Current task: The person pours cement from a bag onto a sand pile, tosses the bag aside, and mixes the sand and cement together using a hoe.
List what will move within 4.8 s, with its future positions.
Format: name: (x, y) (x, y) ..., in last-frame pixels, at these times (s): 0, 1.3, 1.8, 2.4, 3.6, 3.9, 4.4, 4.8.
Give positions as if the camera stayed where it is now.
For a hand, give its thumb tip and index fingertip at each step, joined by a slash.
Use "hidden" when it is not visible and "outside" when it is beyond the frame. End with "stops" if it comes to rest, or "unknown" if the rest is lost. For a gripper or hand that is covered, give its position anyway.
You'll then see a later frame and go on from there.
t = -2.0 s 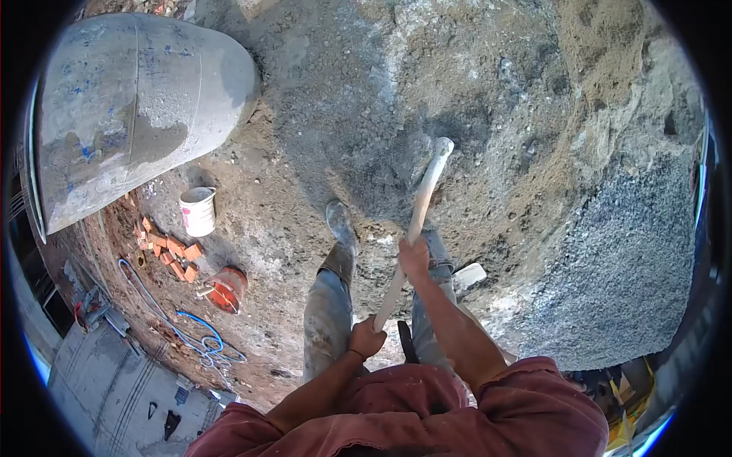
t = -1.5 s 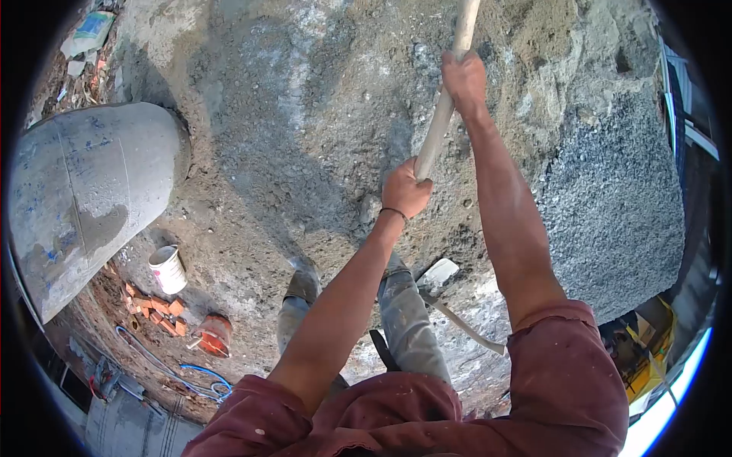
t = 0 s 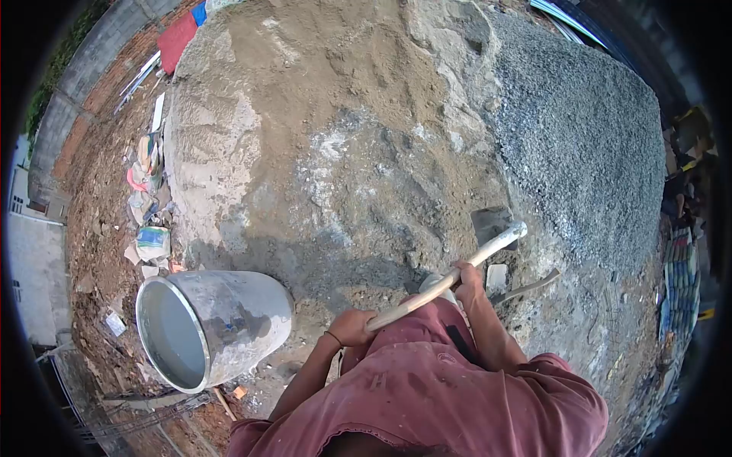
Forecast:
hoe with pale wooden handle: (457, 274) (451, 369) (454, 351) (487, 326) (380, 119) (347, 192) (383, 227) (354, 121)
left hand: (376, 330)/(377, 322) (366, 360)/(371, 357) (371, 359)/(369, 352) (390, 343)/(388, 333) (364, 180)/(365, 181) (353, 240)/(353, 239) (345, 282)/(347, 283) (327, 186)/(331, 180)
right hand: (455, 258)/(454, 259) (466, 348)/(461, 350) (464, 331)/(457, 332) (475, 309)/(472, 312) (375, 109)/(378, 111) (344, 199)/(349, 202) (377, 230)/(379, 233) (344, 117)/(349, 116)

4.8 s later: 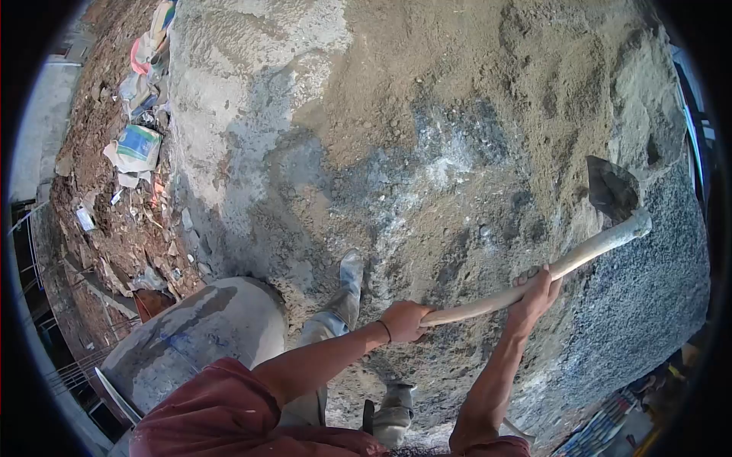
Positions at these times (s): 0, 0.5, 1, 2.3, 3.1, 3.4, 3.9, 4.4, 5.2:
hoe with pale wooden handle: (549, 274) (400, 57) (398, 126) (450, 93) (514, 114) (551, 86) (592, 223) (604, 120) (620, 237)
left hand: (424, 326)/(435, 311) (389, 118)/(385, 111) (388, 215)/(381, 210) (445, 153)/(439, 147) (506, 246)/(502, 243) (571, 145)/(567, 143) (609, 330)/(602, 329) (605, 179)/(602, 177) (612, 333)/(608, 328)
right hand: (546, 264)/(550, 257) (392, 62)/(404, 64) (395, 133)/(400, 140) (446, 79)/(445, 84) (511, 116)/(513, 119) (537, 75)/(538, 80) (594, 223)/(594, 228) (596, 104)/(593, 103) (623, 238)/(622, 244)

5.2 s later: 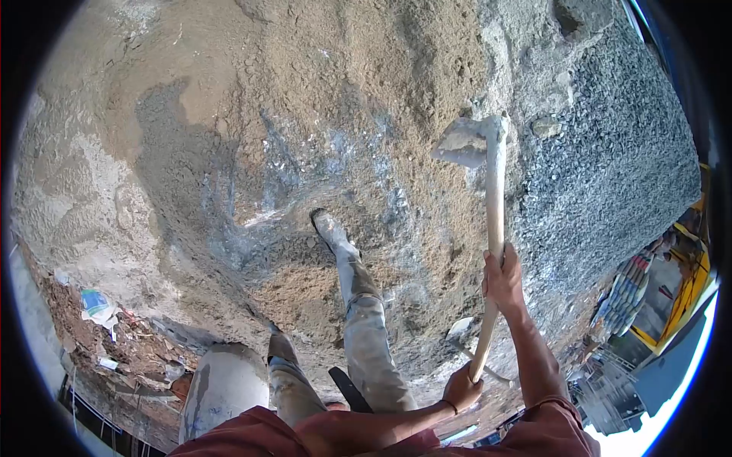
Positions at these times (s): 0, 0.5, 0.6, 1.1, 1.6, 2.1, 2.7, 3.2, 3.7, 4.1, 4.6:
hoe with pale wooden handle: (496, 228) (450, 135) (456, 172) (483, 291) (373, 58) (306, 195) (262, 73) (235, 202) (175, 218) (183, 251) (242, 349)
left hand: (481, 372)/(479, 362) (459, 251)/(457, 250) (459, 290)/(457, 291) (460, 407)/(459, 400) (350, 145)/(345, 136) (302, 335)/(296, 320) (276, 175)/(270, 159) (261, 320)/(252, 306) (233, 308)/(223, 301) (234, 327)/(228, 316) (290, 433)/(287, 431)
right hand: (489, 248)/(494, 250) (446, 137)/(452, 143) (451, 177)/(457, 182) (477, 299)/(479, 306) (377, 26)/(377, 35) (293, 203)/(305, 203) (249, 40)/(265, 44) (240, 199)/(246, 204) (164, 226)/(172, 228) (185, 248)/(193, 246) (235, 363)/(240, 360)

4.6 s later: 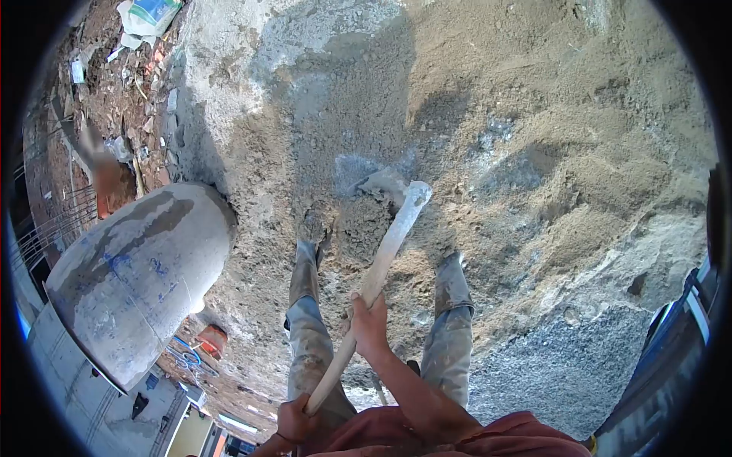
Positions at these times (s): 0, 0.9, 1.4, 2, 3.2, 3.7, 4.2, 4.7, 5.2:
hoe with pale wooden handle: (375, 279) (367, 199) (384, 273) (502, 187) (390, 322) outside outside (243, 442) (229, 445)
left hand: (320, 404)/(313, 398) (344, 332)/(340, 315) (329, 394)/(322, 386) (450, 281)/(451, 263) (307, 408)/(308, 396) (227, 437)/(233, 429) (204, 431)/(209, 430) (220, 440)/(226, 439) (209, 452)/(214, 449)
right hand: (360, 289)/(368, 291) (358, 198)/(364, 205) (368, 281)/(373, 284) (497, 172)/(498, 180) (376, 312)/(386, 314) outside (301, 450)/(299, 442) (254, 435)/(252, 427) (242, 431)/(238, 426)

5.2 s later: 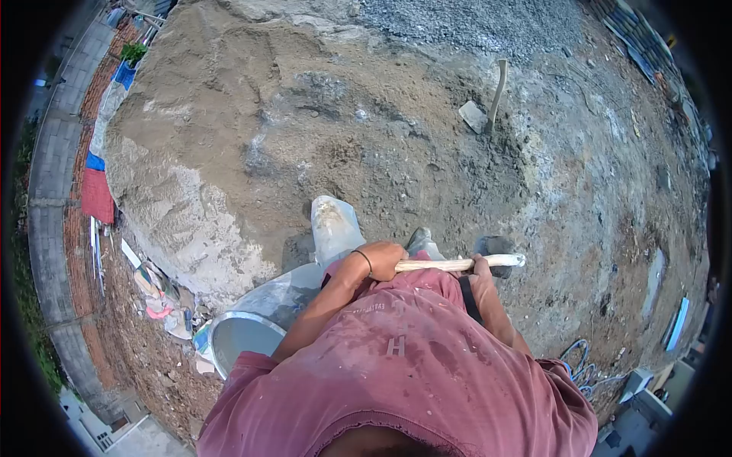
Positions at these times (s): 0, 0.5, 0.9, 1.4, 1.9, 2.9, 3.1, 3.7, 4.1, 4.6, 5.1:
hoe with pale wooden handle: (469, 264) (462, 245) (440, 212) (411, 116) (292, 90) (397, 136) (372, 112) (416, 165) (392, 130) (388, 138) (427, 115)
left hand: (389, 270)/(399, 264) (373, 227)/(378, 226) (353, 209)/(359, 208) (377, 181)/(377, 176) (349, 97)/(341, 102) (476, 158)/(473, 163) (448, 146)/(440, 149) (481, 185)/(475, 190) (466, 159)/(457, 161) (447, 145)/(444, 147) (486, 151)/(481, 150)
right hand: (471, 250)/(464, 255) (479, 232)/(476, 235) (463, 202)/(452, 207) (415, 112)/(417, 119) (285, 94)/(289, 94) (400, 146)/(401, 144) (367, 121)/(368, 121) (418, 172)/(423, 169) (390, 139)/(394, 137) (391, 144)/(394, 142) (426, 123)/(432, 121)

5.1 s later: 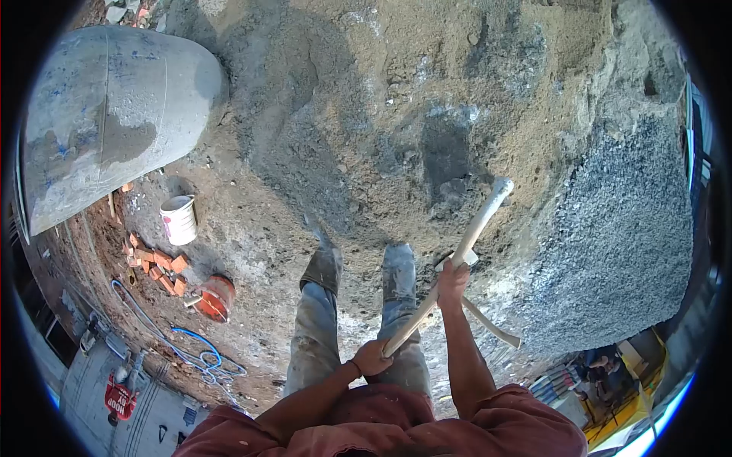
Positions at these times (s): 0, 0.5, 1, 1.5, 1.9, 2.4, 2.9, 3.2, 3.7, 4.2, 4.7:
hoe with pale wooden handle: (460, 256) (508, 114) (479, 217) (499, 243) (400, 192) (438, 246) (532, 197) (558, 109) (399, 181) (448, 308) (445, 319)
left hand: (392, 354)/(396, 340) (459, 209)/(456, 196) (453, 347)/(444, 329) (380, 298)/(384, 284) (372, 306)/(369, 292) (404, 386)/(395, 368) (416, 262)/(417, 245) (451, 186)/(444, 168) (367, 294)/(361, 277) (346, 366)/(350, 353) (377, 400)/(370, 376)
right hand: (446, 256)/(449, 262) (500, 101)/(500, 111) (471, 213)/(469, 224) (487, 235)/(483, 242) (385, 192)/(395, 194) (427, 242)/(425, 252) (527, 189)/(525, 193) (556, 93)/(549, 97) (390, 176)/(393, 183) (441, 298)/(438, 300) (435, 317)/(436, 321)

